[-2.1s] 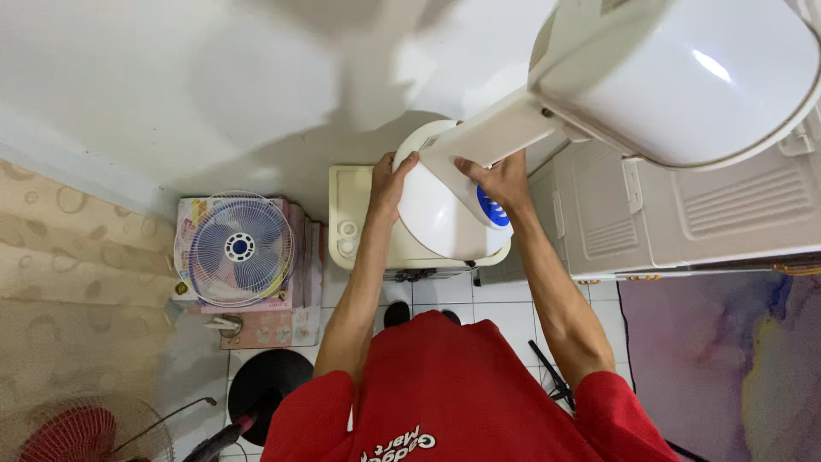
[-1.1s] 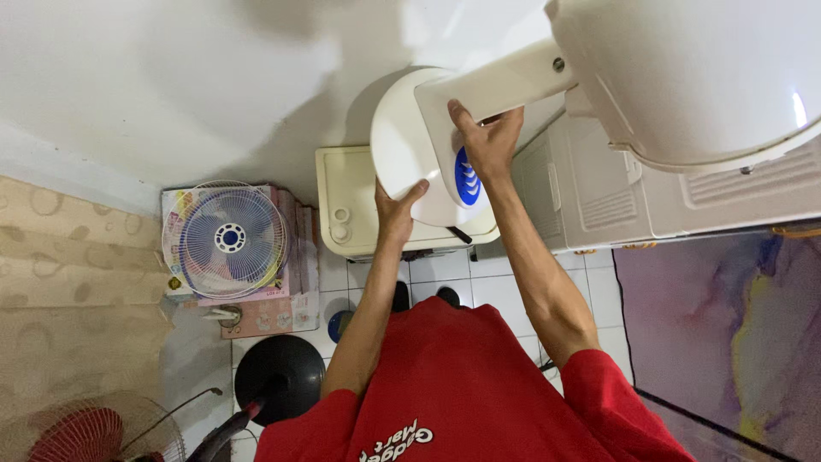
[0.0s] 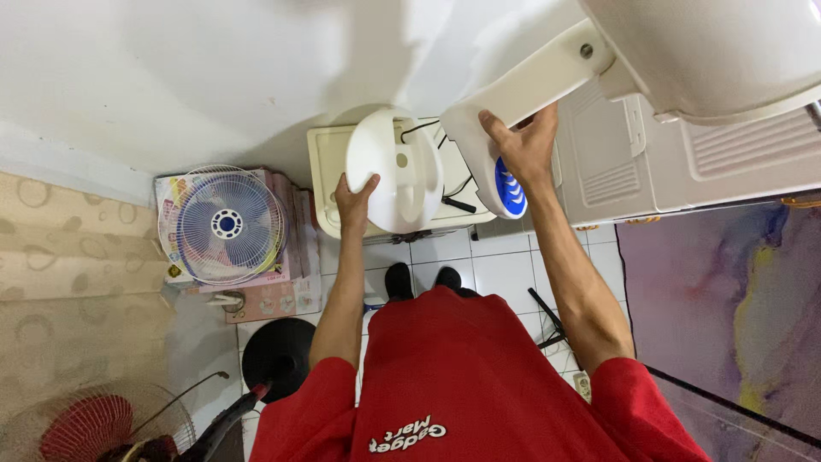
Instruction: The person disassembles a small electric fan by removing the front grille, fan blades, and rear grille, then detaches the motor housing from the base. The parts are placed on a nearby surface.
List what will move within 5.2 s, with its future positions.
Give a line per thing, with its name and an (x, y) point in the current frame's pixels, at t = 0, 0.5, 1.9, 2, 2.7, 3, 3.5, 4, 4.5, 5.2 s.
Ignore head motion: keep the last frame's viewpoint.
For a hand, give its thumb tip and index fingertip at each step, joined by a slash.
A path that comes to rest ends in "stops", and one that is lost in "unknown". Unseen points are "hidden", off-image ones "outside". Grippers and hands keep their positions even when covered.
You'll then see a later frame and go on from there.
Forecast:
white round fan base: (395, 171) (398, 175) (301, 131) (297, 132) (305, 132) (264, 100) (229, 92) (240, 107) (262, 121) (282, 131)
white fan stand with motor housing: (573, 59) (579, 80) (604, 23) (559, 55) (492, 125) (504, 126) (487, 124) (444, 135) (433, 138) (421, 152)
black power cord: (423, 127) (434, 130) (389, 102) (389, 110) (401, 126) (390, 118) (387, 107) (360, 116) (351, 110) (376, 121)
left hand: (378, 177)/(366, 169) (375, 174)/(343, 169) (279, 128)/(274, 144) (274, 128)/(270, 147) (274, 139)/(274, 153) (234, 122)/(233, 133) (195, 104)/(195, 118) (222, 148)/(215, 146) (242, 160)/(237, 166) (265, 166)/(260, 174)
right hand: (485, 115)/(515, 90) (495, 125)/(510, 106) (506, 103)/(525, 72) (493, 116)/(514, 81) (483, 160)/(507, 124) (493, 166)/(517, 134) (498, 163)/(514, 131) (471, 158)/(472, 129) (460, 158)/(461, 130) (444, 166)/(444, 140)

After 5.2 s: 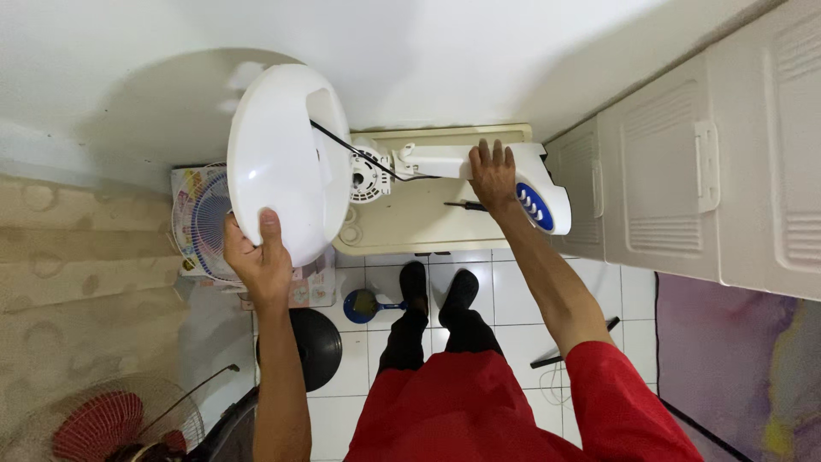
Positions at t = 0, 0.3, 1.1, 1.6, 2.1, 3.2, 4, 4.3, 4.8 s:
white round fan base: (290, 164) (306, 168) (375, 191) (375, 178) (371, 158) (366, 183) (400, 198) (394, 199) (394, 192)
white fan stand with motor housing: (449, 160) (447, 159) (456, 154) (465, 157) (465, 191) stops
black power cord: (359, 153) (359, 153) (359, 153) (359, 153) (359, 153) (521, 172) (466, 200) (463, 191) (600, 210)
left hand: (268, 211)/(265, 214) (283, 223)/(283, 217) (329, 218)/(333, 207) (327, 205)/(333, 194) (320, 184)/(331, 173) (332, 203)/(334, 191) (375, 218)/(379, 210) (371, 218)/(375, 210) (363, 210)/(367, 209)
right hand: (474, 175)/(477, 149) (468, 177)/(473, 145) (472, 165)/(473, 139) (477, 174)/(483, 141) (470, 143)/(473, 131) (548, 170)/(553, 168) (459, 170)/(467, 148) (452, 162)/(456, 163) (622, 185)/(605, 185)

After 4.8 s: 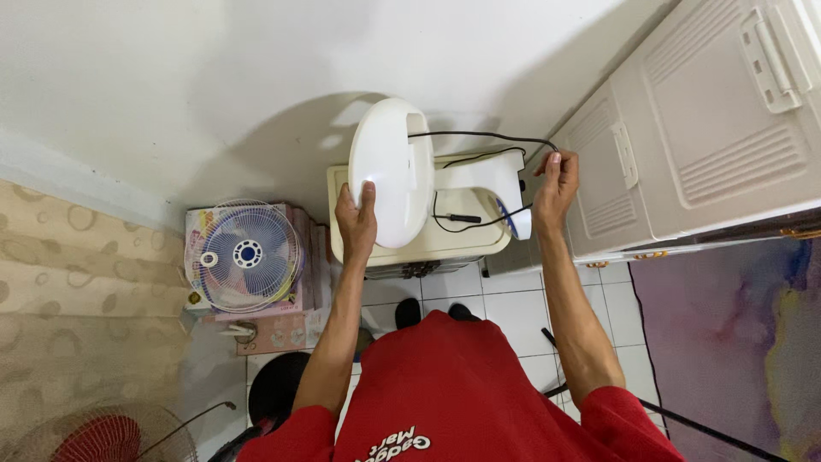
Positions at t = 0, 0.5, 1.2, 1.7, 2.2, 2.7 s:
white round fan base: (391, 172) (390, 174) (379, 185) (365, 182) (366, 182) (372, 184)
black power cord: (526, 140) (473, 170) (447, 133) (532, 144) (500, 158) (481, 169)
left hand: (369, 182)/(372, 190) (371, 185)/(375, 193) (357, 193)/(359, 192) (342, 193)/(345, 194) (339, 194)/(341, 194) (344, 197)/(348, 199)
right hand: (556, 152)/(546, 158) (480, 180)/(484, 170) (451, 133)/(444, 137) (560, 108)/(556, 115) (507, 114)/(502, 121) (465, 114)/(465, 124)

